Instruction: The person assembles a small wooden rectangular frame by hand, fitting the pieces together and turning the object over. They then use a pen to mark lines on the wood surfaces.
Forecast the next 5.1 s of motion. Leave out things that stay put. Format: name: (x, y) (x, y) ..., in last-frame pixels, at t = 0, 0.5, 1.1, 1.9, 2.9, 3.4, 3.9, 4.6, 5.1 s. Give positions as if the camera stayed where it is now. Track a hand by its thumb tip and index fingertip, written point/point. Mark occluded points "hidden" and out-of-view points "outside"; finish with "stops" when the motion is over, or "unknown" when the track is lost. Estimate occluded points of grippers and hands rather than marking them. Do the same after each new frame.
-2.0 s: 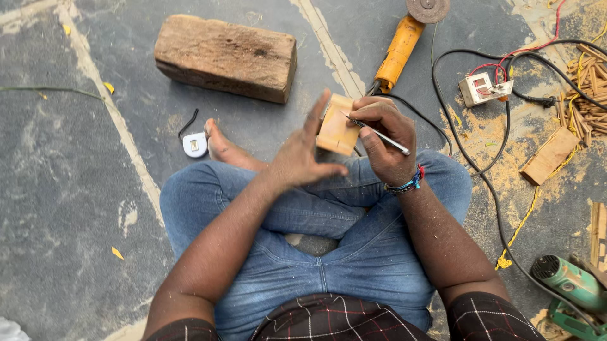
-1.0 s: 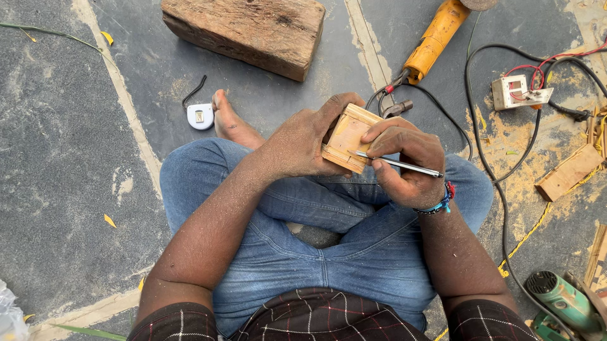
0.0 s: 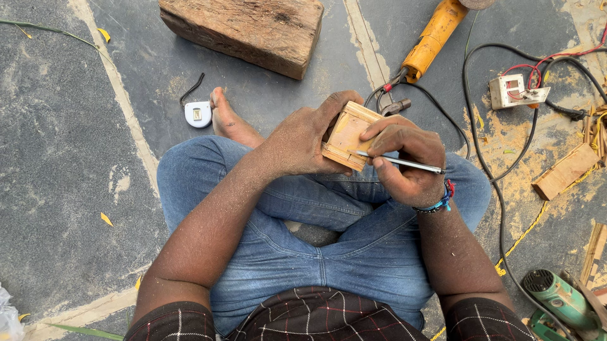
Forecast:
rectangular wooden frame: (352, 136) (350, 136) (349, 138) (348, 138) (351, 136) (362, 125) (364, 74) (337, 74) (326, 66)
silver and black pencil: (397, 161) (395, 156) (396, 156) (392, 152) (393, 151) (445, 102) (397, 108) (348, 120) (359, 111)
left hand: (355, 177)/(357, 97) (355, 176)/(357, 97) (353, 179)/(355, 97) (354, 177)/(353, 95) (356, 173)/(352, 92) (364, 165)/(354, 77) (370, 119)/(314, 43) (327, 108)/(317, 89) (318, 98)/(318, 84)
right hand: (376, 157)/(377, 156) (376, 151)/(379, 151) (373, 147)/(377, 150) (374, 144)/(375, 143) (375, 140)/(377, 144) (433, 92)/(433, 93) (377, 106)/(366, 89) (337, 121)/(333, 105) (347, 110)/(339, 97)

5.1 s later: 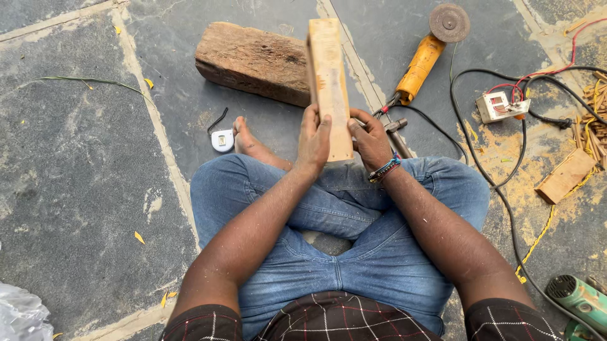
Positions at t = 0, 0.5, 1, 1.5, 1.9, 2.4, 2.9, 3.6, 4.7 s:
rectangular wooden frame: (329, 92) (321, 103) (347, 98) (326, 113) (341, 115) (330, 129) (345, 140) (341, 140) (329, 142)
silver and black pencil: (359, 123) (354, 131) (376, 125) (370, 127) (380, 124) (369, 132) (382, 121) (388, 145) (373, 167)
left hand: (325, 116)/(324, 107) (313, 110)/(320, 112) (350, 123)/(347, 125) (305, 114)/(325, 117) (309, 118)/(335, 133) (295, 114)/(326, 108) (290, 103)/(304, 93) (298, 116)/(311, 105) (297, 124)/(311, 115)
right hand: (350, 122)/(342, 114) (348, 127)/(339, 119) (369, 119)/(359, 115) (372, 128)/(361, 117) (375, 116)/(361, 112) (356, 128)/(347, 125) (375, 117)/(364, 114) (379, 138)/(378, 136) (352, 160)/(357, 158)

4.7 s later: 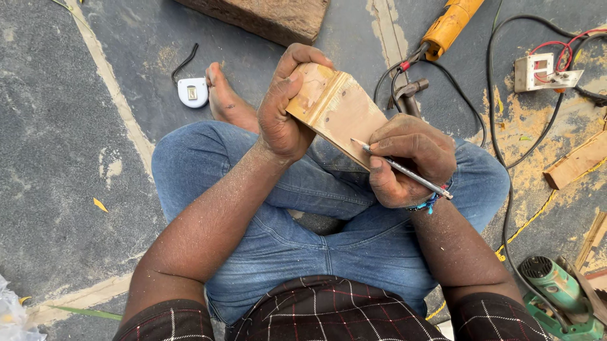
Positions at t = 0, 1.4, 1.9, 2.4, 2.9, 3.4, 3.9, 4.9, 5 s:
rectangular wooden frame: (343, 116) (343, 118) (339, 115) (339, 115) (338, 116) (340, 109) (362, 125) (339, 107) (337, 107)
silver and black pencil: (402, 169) (401, 176) (398, 172) (399, 169) (396, 159) (394, 164) (502, 245) (388, 165) (385, 163)
left hand: (296, 79)/(320, 63) (291, 78)/(314, 63) (289, 78)/(312, 62) (288, 79)/(311, 63) (289, 78)/(311, 63) (293, 76)/(317, 59) (302, 66)/(327, 49) (294, 71)/(318, 54) (293, 71)/(318, 54)
right hand: (373, 153)/(380, 149) (373, 162)/(378, 157) (371, 160)/(377, 155) (373, 153)/(377, 152) (371, 149)/(374, 140) (357, 145)/(368, 140) (523, 269)/(471, 234) (361, 147)/(367, 143) (360, 147)/(366, 143)

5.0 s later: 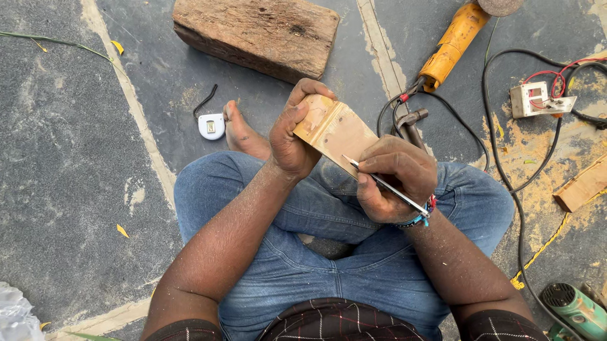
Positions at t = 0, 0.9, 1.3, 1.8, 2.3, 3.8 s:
silver and black pencil: (385, 185) (385, 180) (389, 182) (395, 176) (398, 172) (403, 150)
left hand: (302, 106)/(324, 91) (303, 106)/(323, 92) (303, 105)/(323, 92) (305, 106)/(324, 91) (305, 104)/(326, 90) (274, 67)/(305, 49)
right hand: (362, 170)/(367, 166) (360, 164)/(368, 163) (366, 164)/(371, 164) (371, 160)/(378, 157) (375, 155)/(380, 151) (381, 113)/(376, 102)

